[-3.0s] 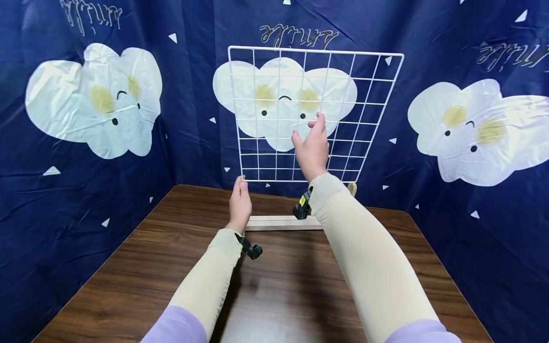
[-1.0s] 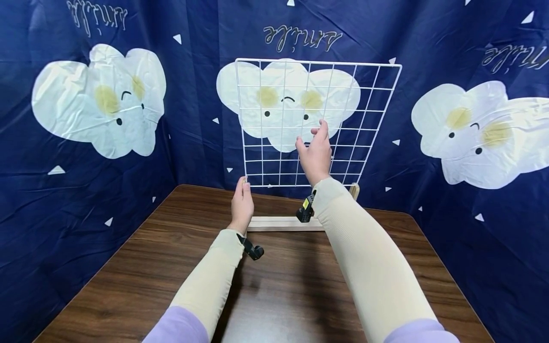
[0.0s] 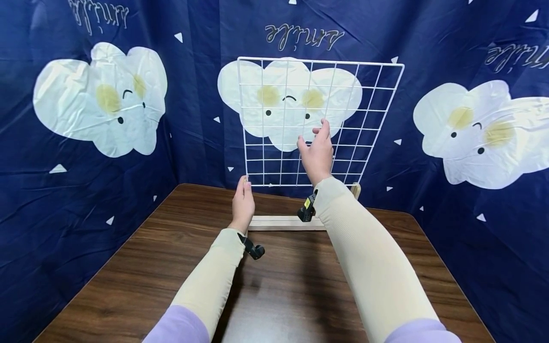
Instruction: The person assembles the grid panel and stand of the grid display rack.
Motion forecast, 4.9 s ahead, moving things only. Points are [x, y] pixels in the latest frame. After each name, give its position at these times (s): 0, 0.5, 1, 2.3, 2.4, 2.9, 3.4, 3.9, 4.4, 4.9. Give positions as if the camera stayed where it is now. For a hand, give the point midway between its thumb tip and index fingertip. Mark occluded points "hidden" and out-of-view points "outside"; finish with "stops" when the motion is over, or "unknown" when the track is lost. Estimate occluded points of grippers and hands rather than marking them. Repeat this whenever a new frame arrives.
white wire grid panel: [311, 128] [311, 128] [313, 132] [310, 138] [310, 139] [310, 141] [308, 146] [307, 153] [306, 155] [305, 159]
right hand: [304, 126] [305, 127] [306, 129] [304, 135] [304, 135] [302, 138] [301, 145] [299, 151] [298, 155] [297, 158]

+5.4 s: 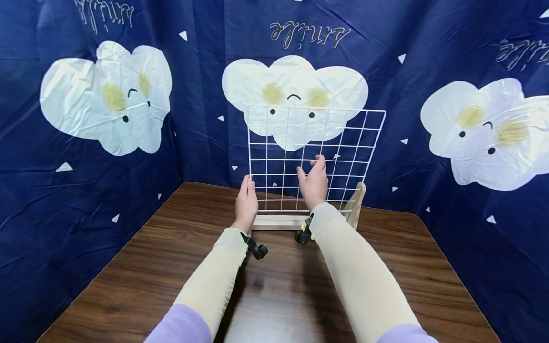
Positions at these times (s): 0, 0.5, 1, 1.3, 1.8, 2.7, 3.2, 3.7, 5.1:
white wire grid panel: [309, 162] [308, 163] [307, 165] [307, 167] [307, 170] stops
right hand: [301, 160] [300, 163] [299, 165] [299, 166] [299, 169] [300, 173] [300, 174] [308, 172] [363, 178]

